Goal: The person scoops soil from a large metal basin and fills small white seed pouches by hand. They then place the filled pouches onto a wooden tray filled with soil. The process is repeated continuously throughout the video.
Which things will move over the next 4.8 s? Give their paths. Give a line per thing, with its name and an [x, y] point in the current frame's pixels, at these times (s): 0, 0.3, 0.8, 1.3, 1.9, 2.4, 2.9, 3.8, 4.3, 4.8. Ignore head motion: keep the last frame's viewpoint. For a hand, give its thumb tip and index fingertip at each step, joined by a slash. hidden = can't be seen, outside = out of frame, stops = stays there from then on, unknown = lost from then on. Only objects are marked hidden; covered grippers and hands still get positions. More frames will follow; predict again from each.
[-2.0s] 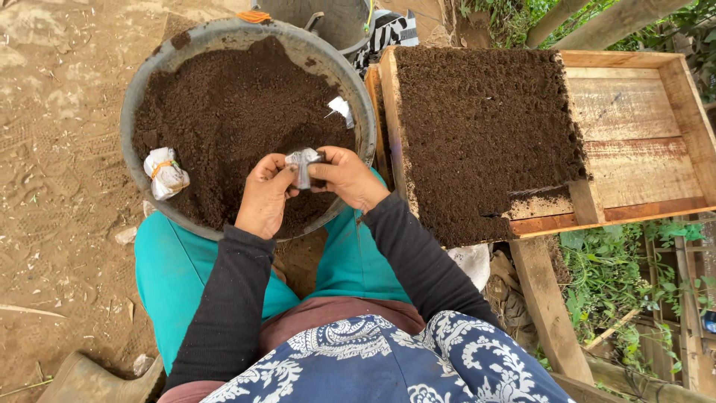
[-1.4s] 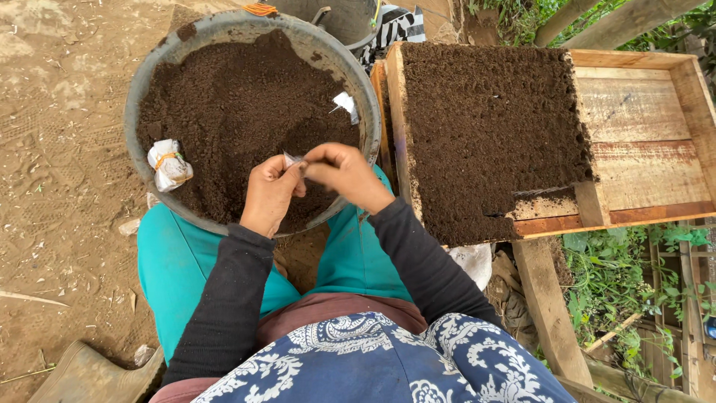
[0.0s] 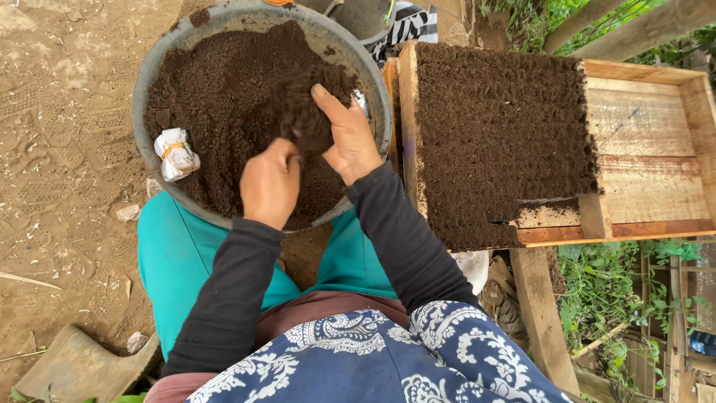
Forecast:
small clear plastic pouch: [293, 143] [297, 165] [315, 173] [274, 167] [285, 172] [292, 164] [562, 200] hidden hidden hidden
left hand: [289, 160]/[294, 153] [296, 174]/[297, 161] [301, 170]/[308, 154] [252, 132]/[270, 148] [248, 154]/[278, 156] [249, 141]/[285, 143] [275, 144]/[287, 155] [287, 155]/[294, 163] [256, 146]/[272, 154] [252, 144]/[269, 152]
right hand: [315, 99]/[344, 98] [317, 128]/[316, 105] [324, 184]/[314, 178] [300, 190]/[309, 162] [294, 118]/[319, 99] [293, 166]/[301, 146] [547, 195]/[557, 194] [413, 135]/[417, 133] [303, 134]/[301, 126] [300, 158]/[295, 144]

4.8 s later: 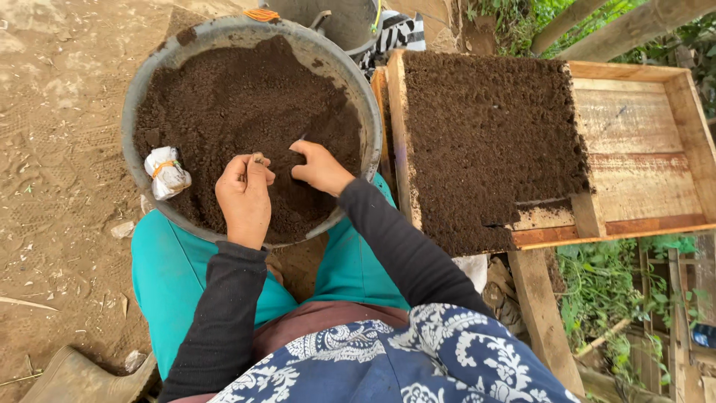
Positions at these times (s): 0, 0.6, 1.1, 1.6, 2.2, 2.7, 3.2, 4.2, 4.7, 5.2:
small clear plastic pouch: [349, 113] [349, 113] [349, 113] [349, 113] [349, 113] [302, 135] [291, 141] [298, 173] [284, 181] [244, 162]
left hand: [248, 155]/[265, 163] [249, 158]/[259, 161] [292, 162]/[297, 170] [281, 163]/[286, 172] [262, 159]/[271, 167] [229, 168]/[247, 175] [273, 166]/[275, 164] [294, 185]/[297, 187] [276, 178]/[285, 181] [230, 164]/[234, 155]
right hand: [297, 166]/[291, 152] [435, 248]/[438, 262] [394, 301]/[393, 285] [393, 289]/[389, 283] [433, 276]/[444, 285] [293, 164]/[298, 152] [300, 143]/[299, 142] [303, 171]/[303, 171] [285, 200]/[285, 172] [272, 201]/[261, 183]

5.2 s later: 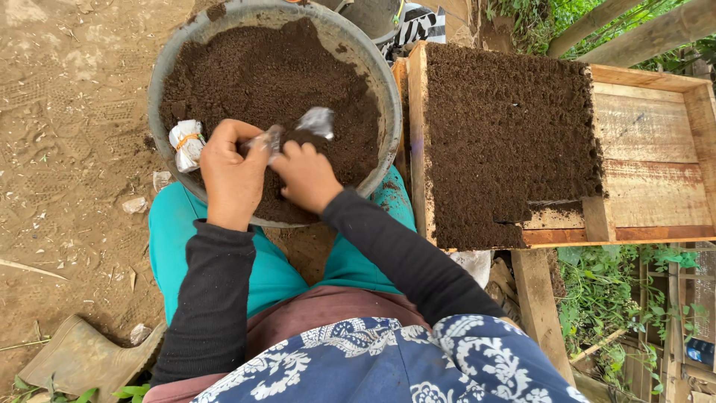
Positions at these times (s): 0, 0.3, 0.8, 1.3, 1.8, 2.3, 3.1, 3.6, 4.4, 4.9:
small clear plastic pouch: [266, 142] [266, 154] [301, 155] [303, 160] [307, 163] [291, 170] [297, 165] [466, 157] hidden hidden
small clear plastic pouch: [317, 122] [317, 122] [317, 122] [317, 122] [317, 122] [317, 122] [317, 122] [317, 122] [317, 122] [335, 117]
left hand: [256, 141]/[261, 133] [242, 150]/[251, 137] [297, 161]/[302, 157] [298, 167]/[305, 156] [279, 138]/[291, 141] [269, 131]/[289, 152] [261, 141]/[285, 147] [286, 159]/[297, 148] [290, 145]/[297, 152] [272, 145]/[285, 155]
right hand: [288, 184]/[279, 166] [278, 163]/[279, 136] [308, 101]/[312, 81] [323, 143]/[313, 128] [320, 173]/[312, 158] [308, 176]/[310, 151] [306, 137]/[317, 123] [465, 164]/[476, 161] [541, 200]/[541, 197] [326, 135]/[330, 131]

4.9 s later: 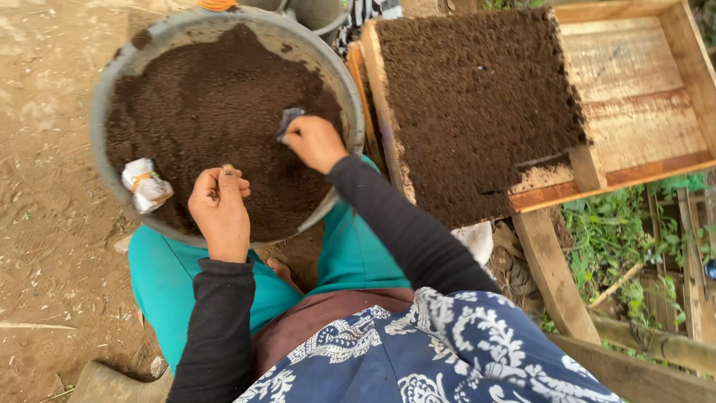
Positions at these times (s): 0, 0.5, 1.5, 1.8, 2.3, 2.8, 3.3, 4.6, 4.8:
small clear plastic pouch: [290, 122] [262, 128] [282, 185] [271, 169] [253, 175] [232, 174] [219, 189] [272, 177] [258, 186]
left hand: [222, 170]/[240, 176] [216, 164]/[233, 168] [265, 177]/[271, 178] [272, 180]/[276, 185] [245, 171]/[265, 182] [212, 171]/[218, 162] [191, 185]/[204, 173] [262, 166]/[273, 166] [225, 156]/[249, 163]
right hand: [285, 142]/[289, 137] [277, 125]/[271, 116] [277, 169]/[271, 160] [289, 152]/[280, 149] [268, 183]/[258, 173] [235, 214]/[226, 191] [256, 176]/[253, 161] [286, 194]/[277, 183] [271, 193]/[263, 172]

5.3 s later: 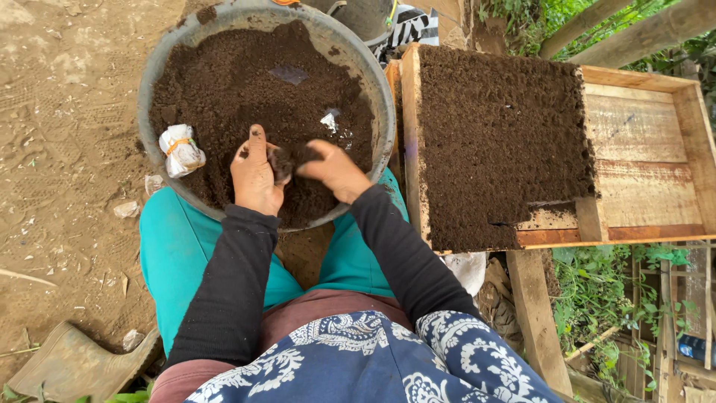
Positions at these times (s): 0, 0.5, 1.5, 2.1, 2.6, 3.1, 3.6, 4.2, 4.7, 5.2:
small clear plastic pouch: [280, 165] [289, 166] [558, 234] hidden hidden hidden hidden hidden hidden hidden
small clear plastic pouch: [345, 139] [345, 139] [345, 139] [345, 139] [345, 144] [314, 167] [305, 167] [300, 172] [238, 152] [273, 153]
left hand: [256, 128]/[277, 149] [249, 134]/[274, 144] [409, 229]/[397, 217] [403, 214]/[393, 215] [372, 210]/[372, 218] [282, 149]/[288, 152] [311, 166]/[311, 181] [297, 167]/[294, 152] [205, 139]/[213, 119] [280, 149]/[286, 139]
right hand: [300, 167]/[299, 145] [288, 123]/[299, 105] [558, 238]/[569, 240] [539, 222]/[539, 213] [364, 142]/[360, 143] [329, 158]/[322, 153] [334, 153]/[327, 154] [312, 166]/[302, 160] [251, 169]/[243, 138] [305, 98]/[306, 79]

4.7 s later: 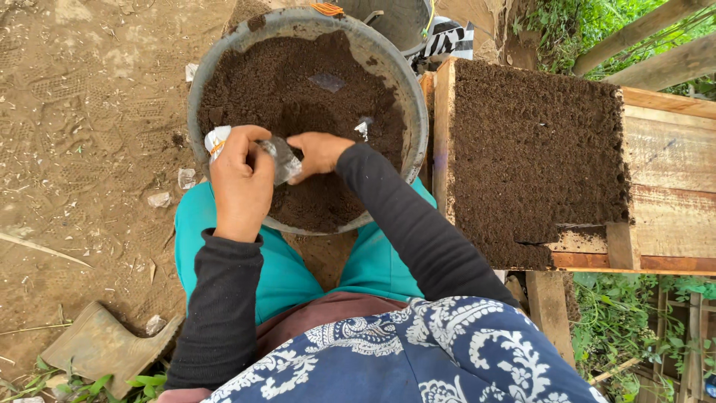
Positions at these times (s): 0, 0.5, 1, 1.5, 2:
small clear plastic pouch: [280, 160] [310, 161] [331, 162] [330, 151] [310, 155]
left hand: [255, 149]/[264, 131] [320, 160]/[326, 151] [328, 173]/[336, 168] [323, 150]/[340, 143] [316, 151]/[323, 142]
right hand: [288, 176]/[282, 146] [349, 113]/[350, 95] [368, 145]/[364, 122] [358, 182]/[356, 170] [346, 116]/[354, 95]

